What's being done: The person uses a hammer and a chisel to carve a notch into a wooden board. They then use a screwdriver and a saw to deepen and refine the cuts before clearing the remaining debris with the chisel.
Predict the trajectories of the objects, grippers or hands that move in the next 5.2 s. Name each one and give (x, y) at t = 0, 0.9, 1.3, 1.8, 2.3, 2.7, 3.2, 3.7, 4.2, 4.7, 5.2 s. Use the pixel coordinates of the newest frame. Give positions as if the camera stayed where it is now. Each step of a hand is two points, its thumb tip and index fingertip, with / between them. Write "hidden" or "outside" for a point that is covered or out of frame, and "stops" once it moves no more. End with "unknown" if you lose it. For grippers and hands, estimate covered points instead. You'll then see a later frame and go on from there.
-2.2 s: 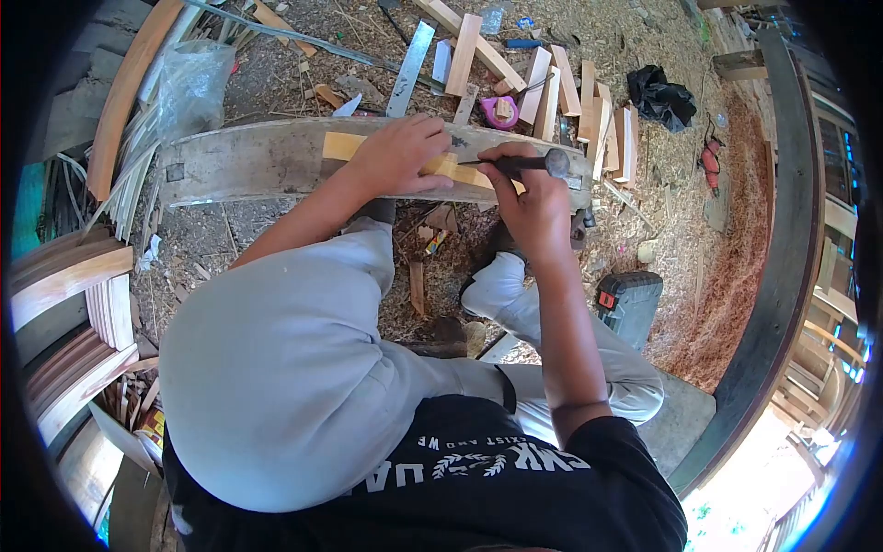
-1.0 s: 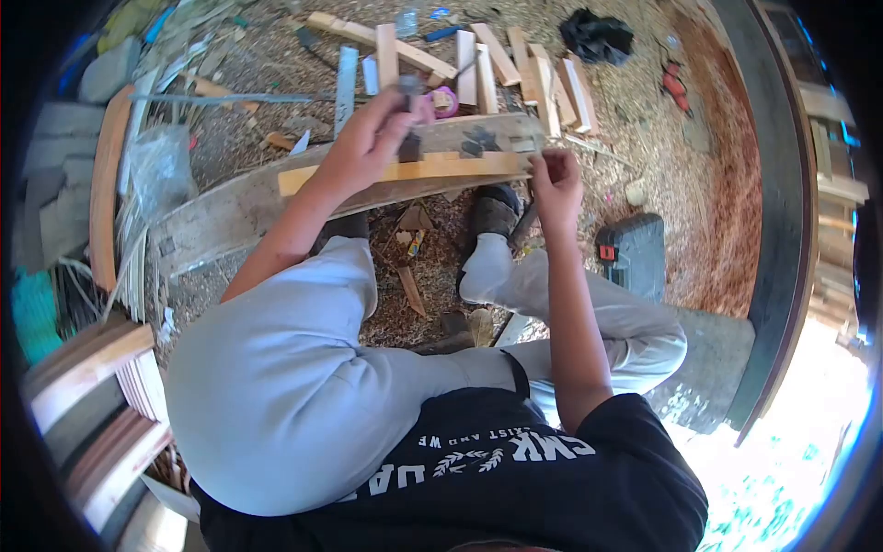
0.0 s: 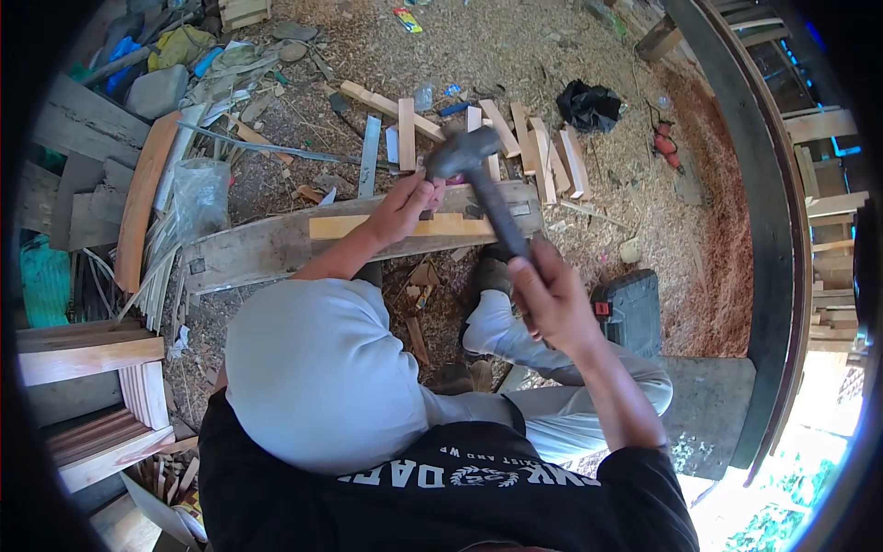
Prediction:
notched light wooden board: (411, 225) (411, 225) (411, 225) (411, 236) (411, 240) (406, 232) (396, 229) (396, 229) (395, 224) (388, 208) (396, 209)
dark all-steel chisel: (430, 193) (418, 179) (404, 172) (381, 228) (341, 172) (332, 153) (419, 154) (464, 168) (506, 196) (506, 181) (456, 170)
dark-handled hammer: (499, 214) (552, 211) (557, 264) (529, 250) stops
left hand: (430, 185)/(432, 201) (416, 171)/(422, 186) (417, 203)/(402, 175) (398, 252)/(393, 225) (362, 183)/(361, 186) (322, 145)/(339, 146) (414, 131)/(429, 139) (405, 191)/(407, 159) (394, 236)/(397, 217) (391, 229)/(387, 205) (401, 228)/(414, 191)
right hand: (513, 260)/(516, 285) (549, 252)/(548, 274) (549, 269)/(546, 282) (470, 237)/(486, 203) (451, 248)/(450, 227) (440, 245)/(446, 227) (415, 195)/(419, 177) (452, 177)/(448, 171) (483, 193)/(492, 186) (505, 163)/(507, 152) (492, 145)/(460, 167)

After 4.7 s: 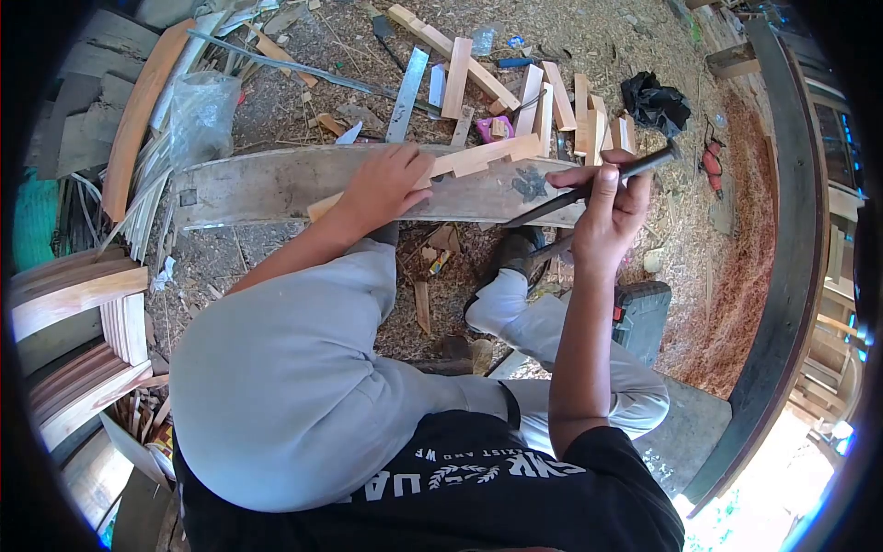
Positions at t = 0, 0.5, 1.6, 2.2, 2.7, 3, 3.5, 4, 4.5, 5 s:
notched light wooden board: (430, 168) (439, 170) (433, 167) (434, 167) (436, 165) (434, 166) (437, 165) (441, 167) (413, 137) (389, 95)
dark all-steel chisel: (593, 186) (544, 158) (489, 153) (496, 150) (499, 152) (489, 148) (494, 150) (536, 153) (542, 136) (498, 127)
left hand: (426, 192)/(428, 163) (438, 191)/(464, 152) (428, 193)/(461, 153) (427, 194)/(462, 152) (433, 213)/(455, 152) (432, 211)/(461, 152) (433, 212)/(460, 150) (432, 203)/(458, 151) (388, 178)/(395, 132) (399, 119)/(385, 90)
right hand: (601, 166)/(604, 152) (605, 149)/(547, 154) (556, 148)/(496, 160) (564, 151)/(500, 159) (559, 150)/(499, 161) (543, 142)/(491, 155) (539, 147)/(488, 160) (571, 134)/(524, 154) (530, 79)/(532, 89) (496, 58)/(510, 63)

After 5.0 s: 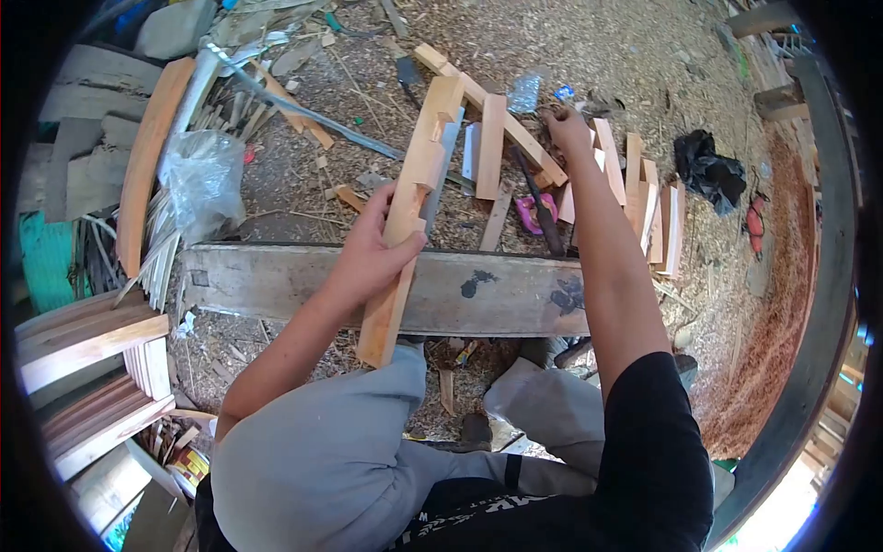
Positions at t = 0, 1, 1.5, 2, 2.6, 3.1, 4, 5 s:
notched light wooden board: (411, 207) (548, 329) (485, 279) (483, 281) (481, 286) (481, 284) (486, 284) (511, 307)
blue-handled screwdriver-like chisel: (561, 115) (619, 551) (548, 427) (529, 384) (528, 387) (521, 387) (537, 386) (562, 343)
left hand: (424, 237)/(408, 188) (570, 425)/(578, 375) (511, 323)/(497, 275) (506, 270)/(504, 232) (505, 272)/(512, 239) (504, 274)/(513, 243) (503, 277)/(511, 245) (499, 303)/(512, 285)
right hand: (542, 115)/(557, 120) (626, 539)/outside (554, 434)/(553, 405) (525, 390)/(531, 368) (525, 394)/(526, 373) (513, 396)/(517, 373) (537, 399)/(539, 368) (551, 365)/(584, 342)

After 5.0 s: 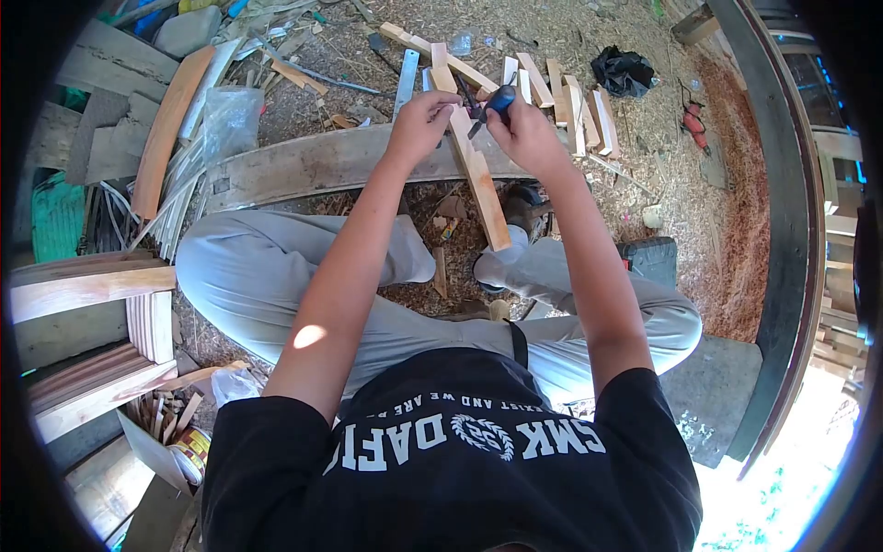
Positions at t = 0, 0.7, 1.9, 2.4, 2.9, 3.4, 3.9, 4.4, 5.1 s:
dark-handled hammer: (549, 214) (549, 214) (549, 214) (549, 214) (549, 214) (568, 201) (568, 200) (630, 152) (527, 151)
blue-handled screwdriver-like chisel: (493, 108) (489, 103) (491, 111) (489, 110) (492, 109) (489, 103) (476, 102) (485, 103) (463, 109)
left hand: (450, 108)/(456, 99) (464, 100)/(471, 93) (508, 103)/(508, 84) (505, 101)/(505, 82) (501, 106)/(504, 82) (501, 104)/(498, 89) (489, 99)/(487, 104) (510, 95)/(500, 112) (494, 98)/(493, 99)
right hand: (488, 116)/(506, 102) (485, 115)/(500, 105) (482, 130)/(492, 128) (482, 128)/(491, 127) (484, 129)/(491, 125) (564, 203)/(576, 209) (563, 188)/(555, 190) (625, 161)/(610, 179) (539, 189)/(545, 218)

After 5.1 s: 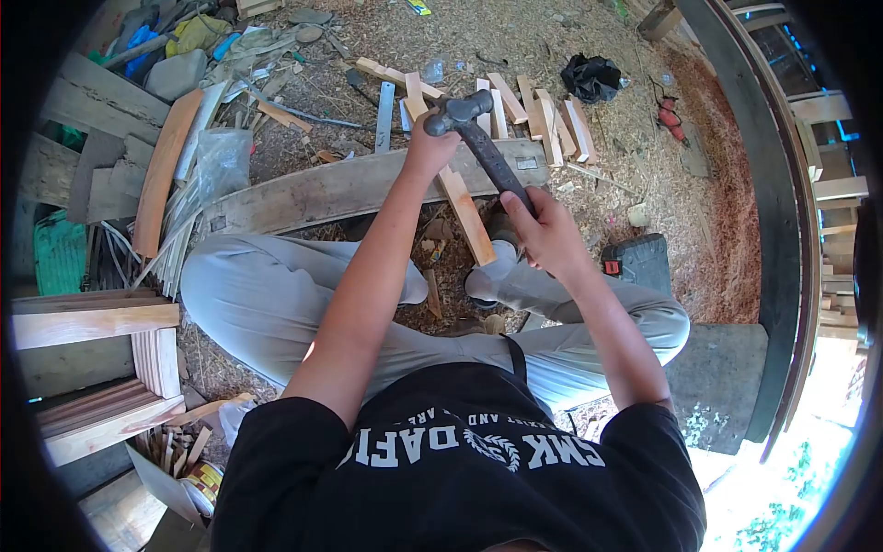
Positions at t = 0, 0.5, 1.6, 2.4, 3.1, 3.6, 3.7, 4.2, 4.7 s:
dark-handled hammer: (493, 163) (487, 161) (478, 157) (487, 162) (514, 169) (519, 175) stops
blue-handled screwdriver-like chisel: (435, 132) hidden hidden (449, 139) (472, 123) (528, 146) (525, 144) (500, 132) (483, 130)
left hand: (462, 119)/(461, 120) (473, 116)/(471, 121) (470, 120)/(461, 136) (477, 129)/(468, 143) (478, 88)/(483, 90) (452, 100)/(445, 97) (416, 120)/(404, 116) (423, 132)/(410, 115) (423, 132)/(413, 112)
right hand: (506, 197)/(517, 224) (501, 195)/(522, 215) (486, 195)/(505, 216) (501, 204)/(515, 224) (522, 186)/(537, 183) (539, 130)/(529, 130) (539, 119)/(527, 121) (528, 99)/(502, 122) (514, 98)/(486, 125)

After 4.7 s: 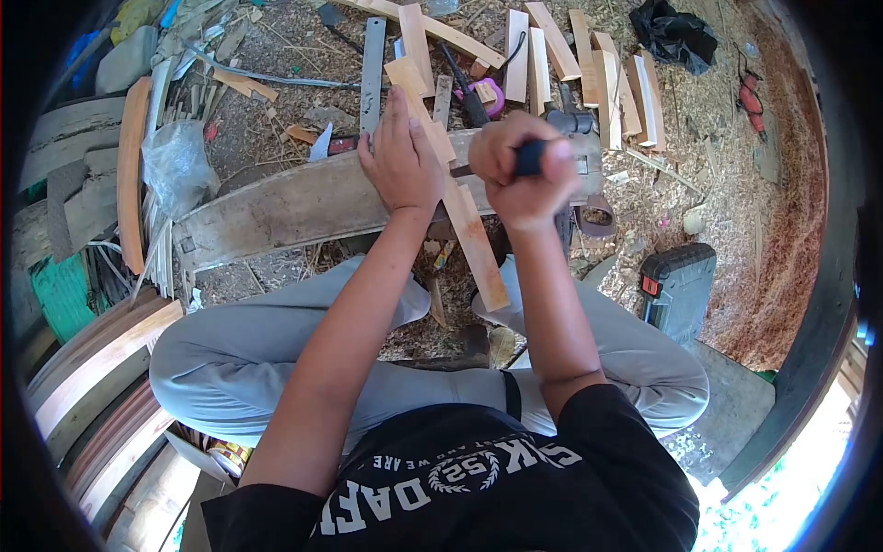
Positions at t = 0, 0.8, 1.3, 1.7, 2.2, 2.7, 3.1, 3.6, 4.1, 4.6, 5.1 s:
notched light wooden board: (447, 182) (446, 183) (446, 182) (445, 181) (446, 180) (454, 181) (424, 178) outside hidden (80, 443) (273, 125)
blue-handled screwdriver-like chisel: (508, 161) (511, 161) (537, 171) (517, 169) (533, 182) (506, 112) (467, 175) stops
left hand: (413, 125)/(396, 90) (414, 122)/(397, 88) (413, 125)/(398, 91) (414, 124)/(398, 90) (412, 125)/(396, 90) (426, 124)/(393, 89) (389, 116)/(341, 81) unknown
right hand: (578, 151)/(512, 170) (569, 140)/(511, 164) (606, 171)/(532, 178) (596, 172)/(524, 180) (630, 188)/(544, 192) (512, 112)/(517, 109) (438, 229)/(445, 184) (572, 471)/(703, 418) unknown

